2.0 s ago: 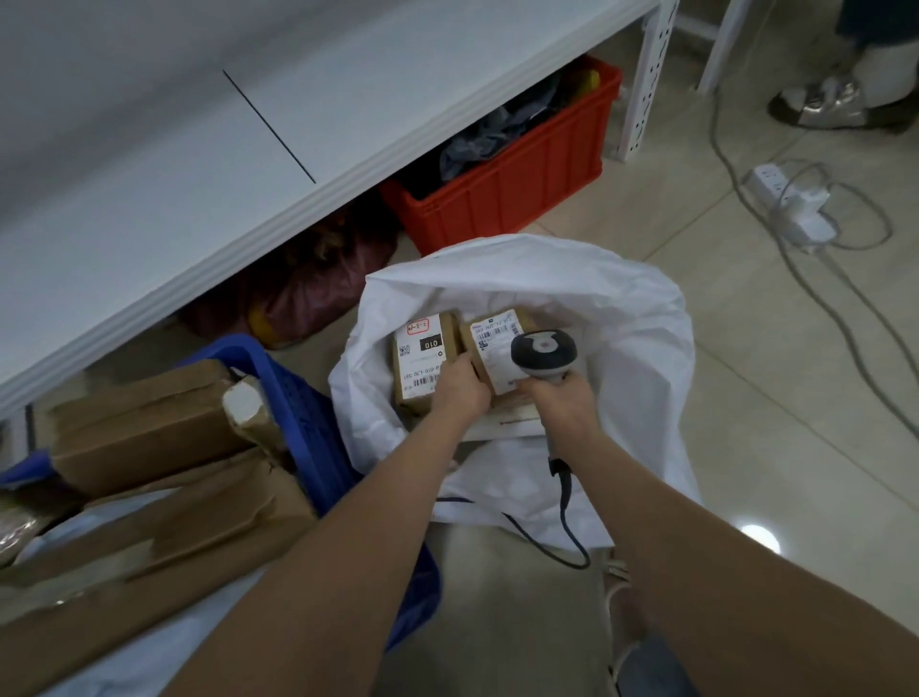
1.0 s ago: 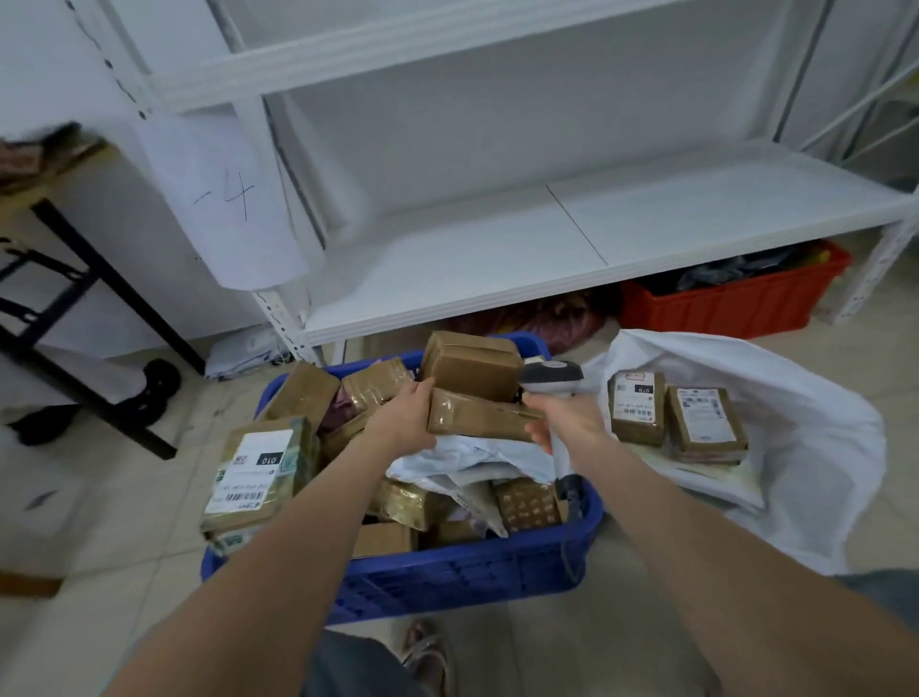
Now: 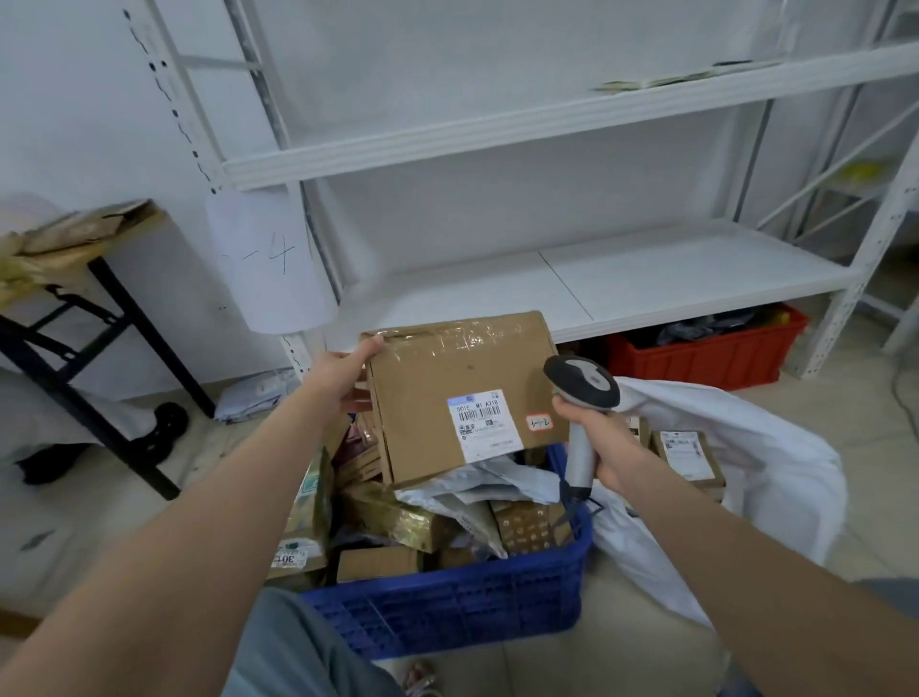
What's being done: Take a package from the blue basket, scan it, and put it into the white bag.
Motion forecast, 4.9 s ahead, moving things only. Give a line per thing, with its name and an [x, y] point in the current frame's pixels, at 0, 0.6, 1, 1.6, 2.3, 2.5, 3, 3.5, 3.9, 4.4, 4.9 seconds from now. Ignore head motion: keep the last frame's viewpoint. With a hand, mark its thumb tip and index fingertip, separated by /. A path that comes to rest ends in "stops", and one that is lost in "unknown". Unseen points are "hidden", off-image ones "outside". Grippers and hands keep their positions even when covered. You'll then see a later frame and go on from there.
handheld barcode scanner: [582, 398] [567, 415] [530, 471] [531, 484] [546, 472] [548, 471] [545, 470] [592, 439] [716, 452] [716, 436] [652, 439]
large flat cardboard box: [464, 394] [457, 406] [467, 392] [468, 388] [482, 382] [480, 381] [482, 379] [535, 370] [668, 450] [706, 458] [699, 467]
large white woven bag: [718, 489] [718, 489] [718, 489] [718, 489] [718, 489] [718, 489] [718, 489] [718, 489] [718, 489] [718, 489] [700, 479]
left hand: [387, 339]/[380, 365] [393, 418]/[385, 403] [399, 403]/[387, 384] [403, 400]/[386, 379] [416, 393]/[400, 376] [415, 391]/[399, 375] [417, 391]/[401, 374] [479, 368]/[460, 355] [638, 411]/[618, 415] [657, 413]/[647, 415] [588, 422]/[577, 427]
right hand: [544, 395]/[557, 397] [537, 416]/[546, 422] [506, 501]/[510, 517] [508, 518]/[510, 536] [518, 504]/[520, 514] [521, 504]/[521, 515] [522, 504]/[522, 518] [564, 460]/[566, 464] [686, 445]/[699, 465] [695, 440]/[706, 443] [639, 443]/[650, 448]

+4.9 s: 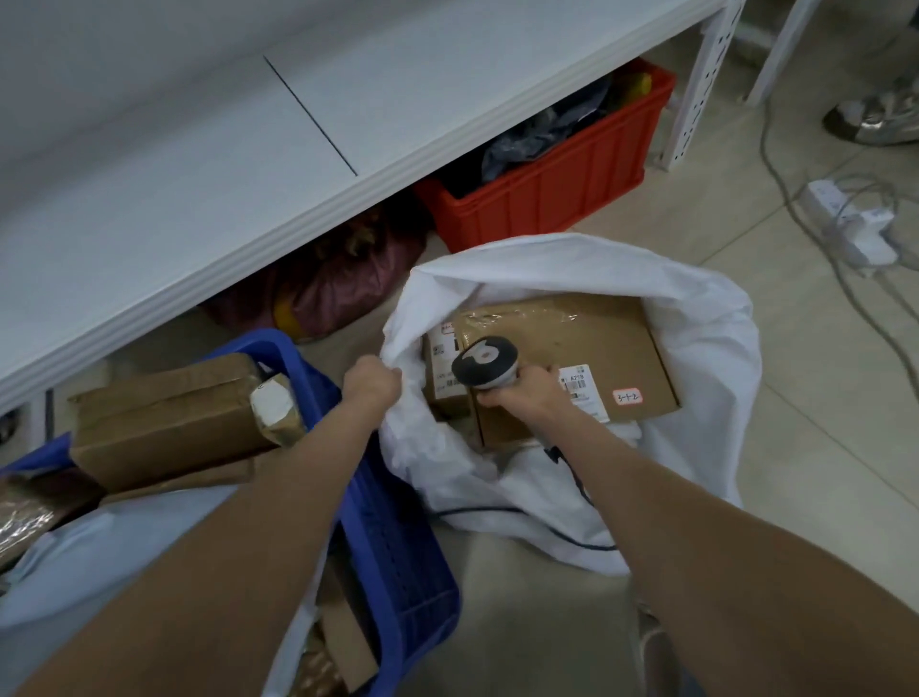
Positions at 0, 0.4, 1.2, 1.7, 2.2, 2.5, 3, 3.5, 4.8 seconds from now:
handheld barcode scanner: [490, 371] [497, 382] [115, 665] [54, 606] outside outside outside outside outside
large flat cardboard box: [566, 362] [583, 369] stops
pale gray plastic mailer: [115, 568] [115, 568] [149, 582] [75, 463] [18, 529] [123, 623] outside outside outside
large white woven bag: [567, 395] [566, 408] [591, 434] stops
left hand: [392, 368]/[383, 374] [379, 392]/[357, 384] outside outside outside outside outside outside outside
right hand: [466, 394]/[493, 376] [470, 414]/[487, 407] outside/[138, 670] outside/[50, 624] outside outside outside outside outside

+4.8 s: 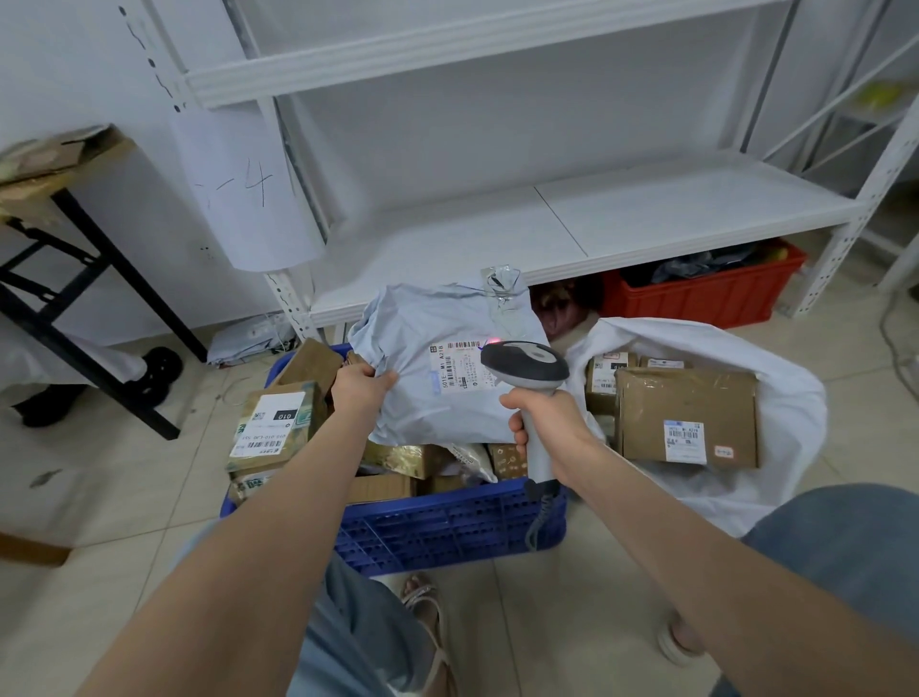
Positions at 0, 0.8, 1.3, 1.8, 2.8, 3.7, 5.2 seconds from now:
handheld barcode scanner: [527, 378] [535, 369] [597, 338] [729, 383] [662, 375] [784, 474] [803, 361]
pale gray plastic mailer: [448, 362] [454, 355] [558, 299] [681, 379] [706, 355] [716, 375] [716, 375]
large white woven bag: [699, 420] [699, 420] [699, 420] [699, 420] [688, 398] [684, 400] [712, 389]
left hand: [394, 374]/[378, 381] [401, 364]/[393, 373] [479, 313]/[471, 324] [626, 382]/[618, 378] [588, 352]/[591, 355] [653, 410]/[659, 381] [591, 320]/[590, 334]
right hand: [501, 403]/[503, 412] [507, 386]/[507, 386] [565, 351]/[569, 356] [699, 384]/[702, 394] [645, 383]/[655, 374] [753, 465]/[758, 480] [796, 376]/[812, 387]

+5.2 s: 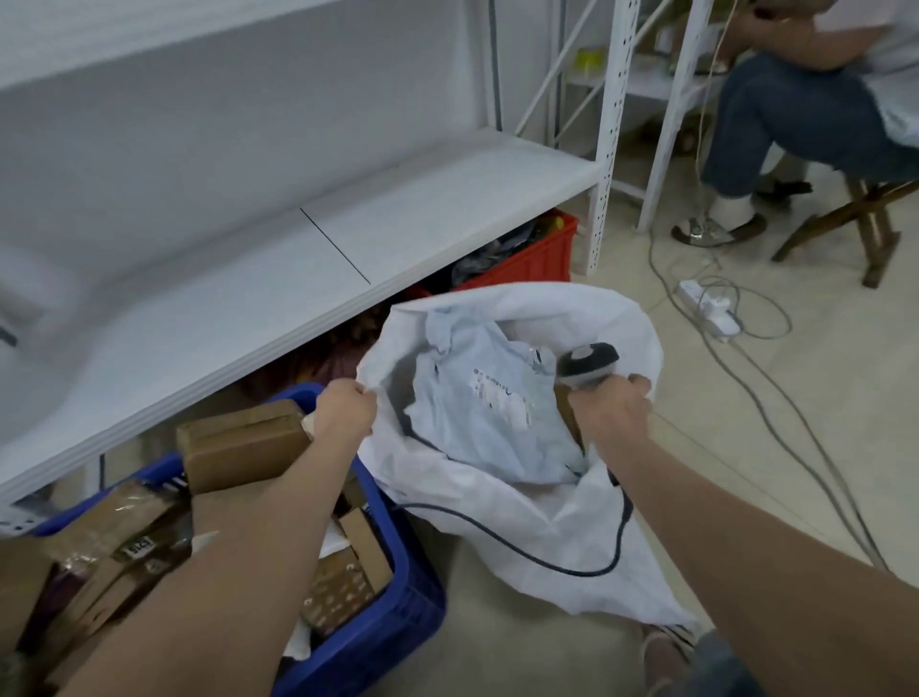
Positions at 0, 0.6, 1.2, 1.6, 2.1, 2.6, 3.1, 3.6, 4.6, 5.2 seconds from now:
handheld barcode scanner: [587, 366] [456, 434] [498, 427] [586, 398] [586, 411] [591, 357] [551, 386] [375, 480] [297, 469] [261, 496]
small white bubble mailer: [278, 544] [278, 544] [278, 544] [278, 544] [278, 544] [278, 544] [278, 544] [294, 545] [257, 498] [197, 525]
large white woven bag: [514, 431] [516, 431] [529, 443] [520, 450] [520, 446] [489, 431] [494, 454] [503, 435] stops
left hand: [365, 389]/[366, 410] [370, 409]/[365, 409] [385, 406]/[380, 411] [402, 409]/[385, 429] [431, 437]/[417, 443] [337, 367]/[323, 357] [409, 454]/[369, 415] [267, 552]/[225, 509] [163, 525]/[174, 528] [102, 634]/[111, 593]
right hand: [585, 388]/[603, 389] [449, 458]/[457, 456] [488, 443]/[499, 449] [576, 414]/[587, 427] [572, 432]/[577, 434] [583, 383]/[605, 370] [548, 414]/[555, 424] [349, 506]/[366, 504] [273, 498]/[280, 501] [221, 532]/[245, 519]

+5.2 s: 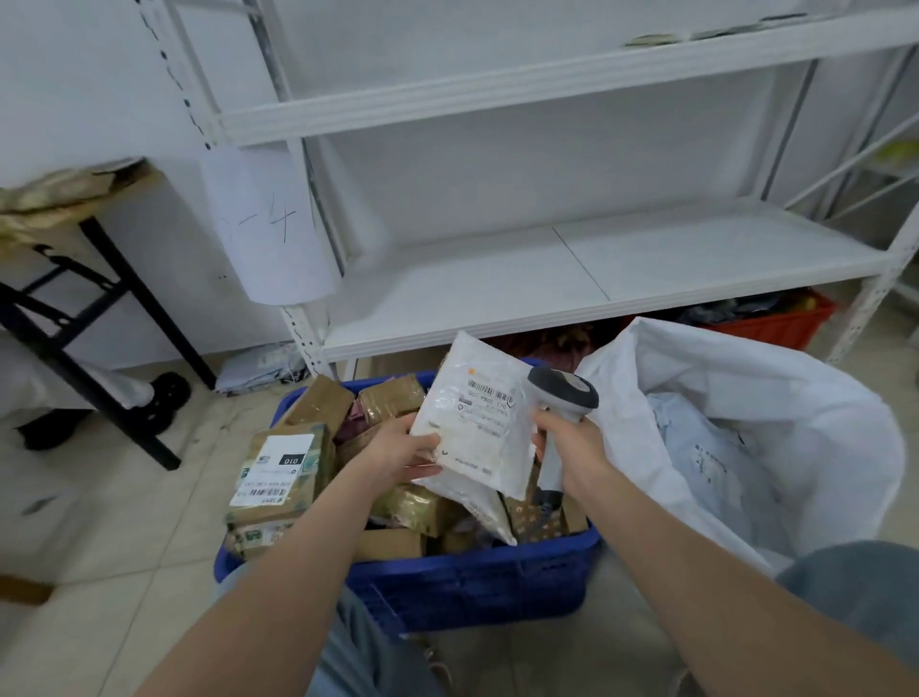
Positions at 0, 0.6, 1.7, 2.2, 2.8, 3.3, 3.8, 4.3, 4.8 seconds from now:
handheld barcode scanner: [560, 404] [548, 434] [543, 468] [544, 460] [745, 397] [773, 427] [578, 394] [535, 384] [576, 368]
small white bubble mailer: [481, 414] [475, 420] [486, 421] [489, 412] [641, 383] [675, 464] [749, 500] stops
thick taped cardboard box: [482, 382] [482, 382] [482, 382] [482, 382] [482, 382] [482, 382] [482, 382] [482, 382] [491, 345]
left hand: [438, 445]/[440, 425] [446, 448]/[442, 446] [456, 453]/[452, 448] [461, 444]/[457, 439] [645, 371]/[642, 374] [677, 415]/[675, 406] [485, 414]/[480, 405] [465, 389]/[461, 343] [455, 361]/[455, 314]
right hand: [530, 415]/[539, 416] [526, 451]/[527, 455] [522, 497]/[523, 508] [520, 491]/[521, 503] [704, 399]/[705, 409] [739, 420]/[738, 436] [553, 394]/[556, 407] [517, 385]/[519, 393] [548, 369]/[549, 382]

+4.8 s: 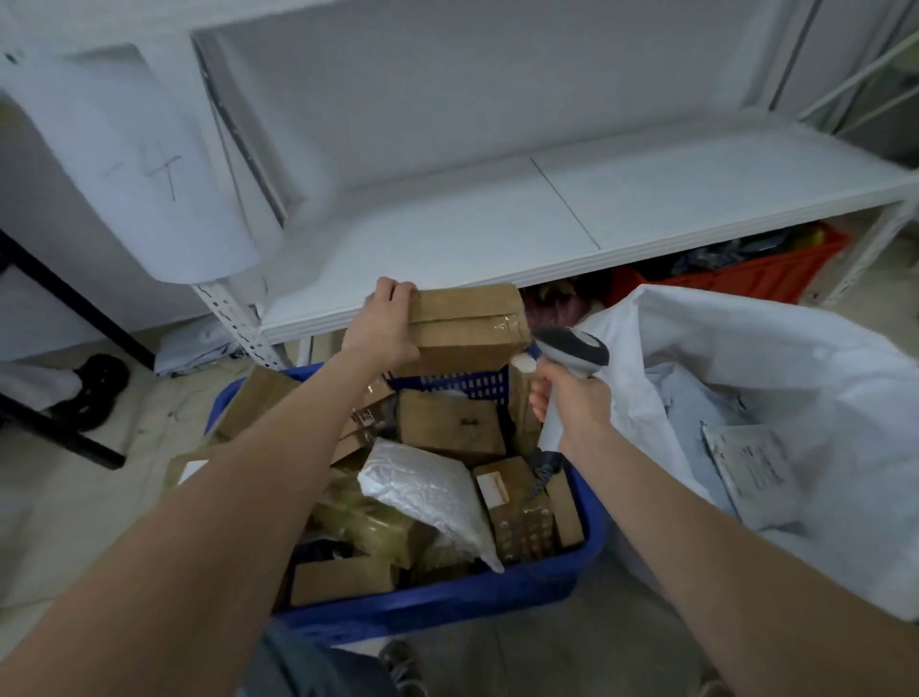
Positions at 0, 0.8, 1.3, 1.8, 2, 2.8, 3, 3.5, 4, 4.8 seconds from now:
handheld barcode scanner: [569, 359] [535, 432] [539, 422] [543, 412] [540, 398] [547, 484] [546, 488] [550, 483] [545, 481] [594, 440]
thick taped cardboard box: [459, 328] [462, 445] [472, 427] [437, 431] [431, 436] [458, 443] [456, 444] [460, 441] [457, 439] [479, 397]
left hand: [414, 352]/[410, 290] [399, 416]/[372, 421] [468, 372]/[437, 358] [425, 364]/[396, 380] [388, 402]/[369, 394] [417, 455]/[388, 412] [419, 456]/[388, 413] [418, 451]/[392, 412] [416, 450]/[397, 413] [431, 395]/[408, 366]
right hand: [534, 362]/[535, 379] [505, 435]/[524, 432] [507, 414]/[521, 429] [497, 400]/[515, 412] [493, 403]/[513, 390] [506, 512]/[509, 526] [510, 521]/[508, 532] [514, 520]/[514, 533] [509, 517]/[509, 529] [550, 465]/[553, 467]

